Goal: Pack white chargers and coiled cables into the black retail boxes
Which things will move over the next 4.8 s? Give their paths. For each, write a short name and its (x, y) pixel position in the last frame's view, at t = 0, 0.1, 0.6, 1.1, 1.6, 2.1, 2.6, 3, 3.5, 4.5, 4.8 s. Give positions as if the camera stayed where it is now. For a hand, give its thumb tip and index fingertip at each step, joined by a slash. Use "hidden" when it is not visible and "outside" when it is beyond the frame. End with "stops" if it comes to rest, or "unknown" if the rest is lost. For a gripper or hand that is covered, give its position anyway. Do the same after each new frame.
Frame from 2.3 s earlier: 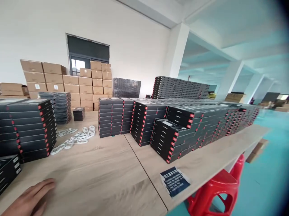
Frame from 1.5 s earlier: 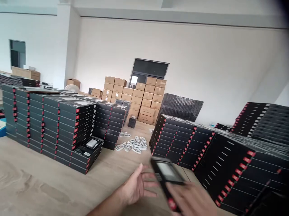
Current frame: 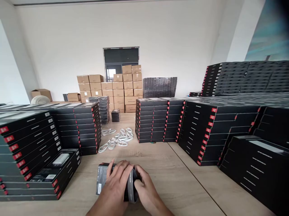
black retail box: (115, 181) (117, 182) (108, 176) (83, 192) stops
clear tray with white charger: hidden hidden hidden (136, 183) (125, 213) stops
coiled white cable: hidden hidden hidden hidden hidden (128, 152) (122, 159) (125, 171) (128, 171) (127, 172) (125, 170)
left hand: (120, 196)/(134, 166) (120, 196)/(133, 164) (117, 182)/(125, 157) (110, 176)/(111, 155) (136, 210)/(138, 179) (118, 164)/(121, 160) (124, 168)/(124, 158) (126, 171)/(130, 166) (127, 171)/(131, 168) (122, 166)/(121, 181) (119, 164)/(119, 179)
right hand: (136, 182)/(131, 175) (138, 178)/(131, 168) (127, 175)/(127, 174) (143, 161)/(142, 166) (127, 151)/(125, 146) (130, 148)/(128, 156) (124, 168)/(123, 173) (129, 163)/(126, 160) (135, 157)/(133, 163) (138, 155)/(139, 153) (137, 155)/(136, 154)

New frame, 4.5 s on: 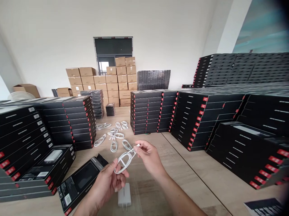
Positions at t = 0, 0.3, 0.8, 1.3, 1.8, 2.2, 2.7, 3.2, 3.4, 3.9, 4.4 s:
coiled white cable: (124, 161) (122, 160) (123, 159) (121, 163) (117, 157) (122, 160) (123, 163) (122, 162) (121, 162) (119, 163) (122, 165)
left hand: (119, 157)/(118, 170) (116, 155)/(116, 168) (118, 156)/(118, 168) (117, 157)/(115, 170) (112, 154)/(112, 165) (118, 157)/(113, 170) (121, 160)/(118, 171) unknown
right hand: (134, 145)/(135, 143) (134, 145)/(133, 145) (136, 144)/(136, 141) (133, 153)/(133, 158) (128, 162)/(126, 169) (132, 154)/(130, 158) (128, 153)/(126, 159) (127, 156)/(125, 157) (127, 155)/(125, 156) (126, 157)/(121, 162) (123, 157)/(121, 152)

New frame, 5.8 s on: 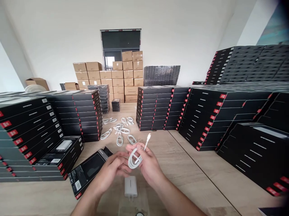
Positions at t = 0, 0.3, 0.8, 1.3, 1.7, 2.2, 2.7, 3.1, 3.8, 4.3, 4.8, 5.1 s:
clear tray with white charger: (132, 195) (132, 195) (144, 187) (127, 153) (123, 152) (122, 151) (123, 150) (121, 155) (123, 157) (126, 160) (124, 161) (119, 159)
coiled white cable: (135, 158) (156, 154) (153, 146) (137, 155) (128, 160) (126, 158) (127, 160) (125, 165) (129, 166) (130, 171) (127, 175) (121, 172)
left hand: (125, 161)/(128, 162) (125, 207)/(120, 196) (133, 183)/(134, 173) (129, 154)/(126, 152) (129, 157)/(126, 154) (131, 158)/(123, 155) (131, 158)/(125, 156) (121, 153)/(122, 146) (126, 154)/(121, 141) (129, 159)/(127, 145) (128, 161)/(127, 149) (121, 160)/(120, 148)
right hand: (137, 145)/(134, 148) (158, 135)/(157, 144) (155, 138)/(155, 136) (143, 144)/(138, 144) (132, 151)/(129, 141) (131, 157)/(129, 143) (133, 152)/(131, 147) (130, 154)/(127, 150) (132, 150)/(136, 151) (132, 151)/(130, 144) (133, 156)/(127, 148) (130, 163)/(123, 145)

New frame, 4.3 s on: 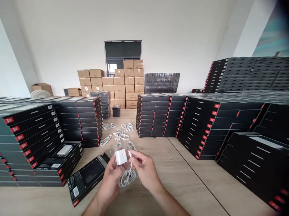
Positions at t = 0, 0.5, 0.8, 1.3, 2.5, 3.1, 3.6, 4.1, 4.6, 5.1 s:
black retail box: (88, 179) (88, 179) (88, 179) (88, 179) (88, 179) (97, 174) (97, 170) (104, 173) (112, 173) (130, 175)
clear tray with white charger: (123, 166) (122, 167) (117, 165) (117, 166) (128, 170) (130, 148) (128, 150) (123, 158) (130, 161) (128, 157)
coiled white cable: (127, 177) (124, 181) (119, 179) (119, 179) (127, 185) (121, 152) (120, 156) (115, 164) (123, 168) (136, 163)
left hand: (127, 165)/(125, 151) (125, 167)/(125, 155) (119, 166)/(118, 154) (118, 167)/(118, 152) (121, 170)/(120, 153) (113, 174)/(113, 153) (113, 167)/(112, 145) (112, 177)/(113, 150) (122, 180)/(120, 149) (123, 167)/(110, 144)
right hand: (130, 157)/(128, 150) (130, 163)/(125, 154) (127, 170)/(121, 151) (128, 165)/(120, 152) (136, 156)/(136, 147) (141, 150)/(145, 140) (138, 151)/(141, 139) (141, 149)/(136, 143) (130, 167)/(128, 157) (140, 150)/(132, 144)

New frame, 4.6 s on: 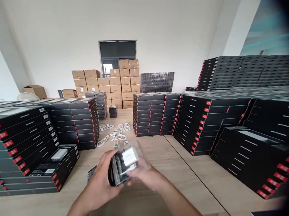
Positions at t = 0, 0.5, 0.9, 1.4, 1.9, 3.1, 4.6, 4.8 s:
black retail box: (108, 174) (126, 175) (126, 177) (124, 172) (125, 176) (58, 153) (52, 155) (52, 155)
clear tray with white charger: (127, 161) (125, 157) (122, 170) (123, 171) (123, 176) hidden (58, 149) (58, 149)
coiled white cable: (120, 168) (132, 163) (131, 166) (131, 171) (131, 175) hidden hidden hidden
left hand: (119, 180)/(116, 150) (120, 168)/(106, 145) (117, 168)/(123, 157) (114, 163)/(115, 158) (113, 164)/(117, 159) (60, 163)/(74, 145) (124, 163)/(125, 167) (129, 161)/(134, 166)
right hand: (127, 167)/(125, 157) (136, 149)/(129, 144) (132, 151)/(125, 148) (132, 156)/(130, 156) (130, 158)/(127, 159) (125, 163)/(120, 166) unknown

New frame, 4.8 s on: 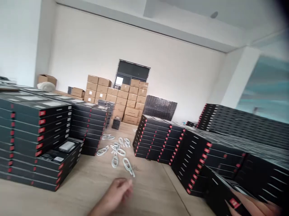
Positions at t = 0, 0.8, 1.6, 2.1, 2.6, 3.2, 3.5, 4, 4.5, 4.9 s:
black retail box: hidden (123, 172) (122, 187) (118, 183) (87, 188) (83, 189) stops
clear tray with white charger: hidden hidden hidden hidden (139, 180) (125, 212) stops
coiled white cable: (128, 166) (128, 166) (128, 166) (128, 166) (128, 166) (130, 166) (124, 171) (131, 180) (130, 177) (134, 176)
left hand: (133, 179)/(134, 186) (121, 163)/(110, 150) (126, 202)/(139, 175) (121, 191)/(131, 165) (101, 186)/(106, 161) (127, 200)/(132, 182) (122, 171)/(120, 162) (136, 189)/(134, 194) (134, 186)/(134, 193) (131, 179)/(130, 171)

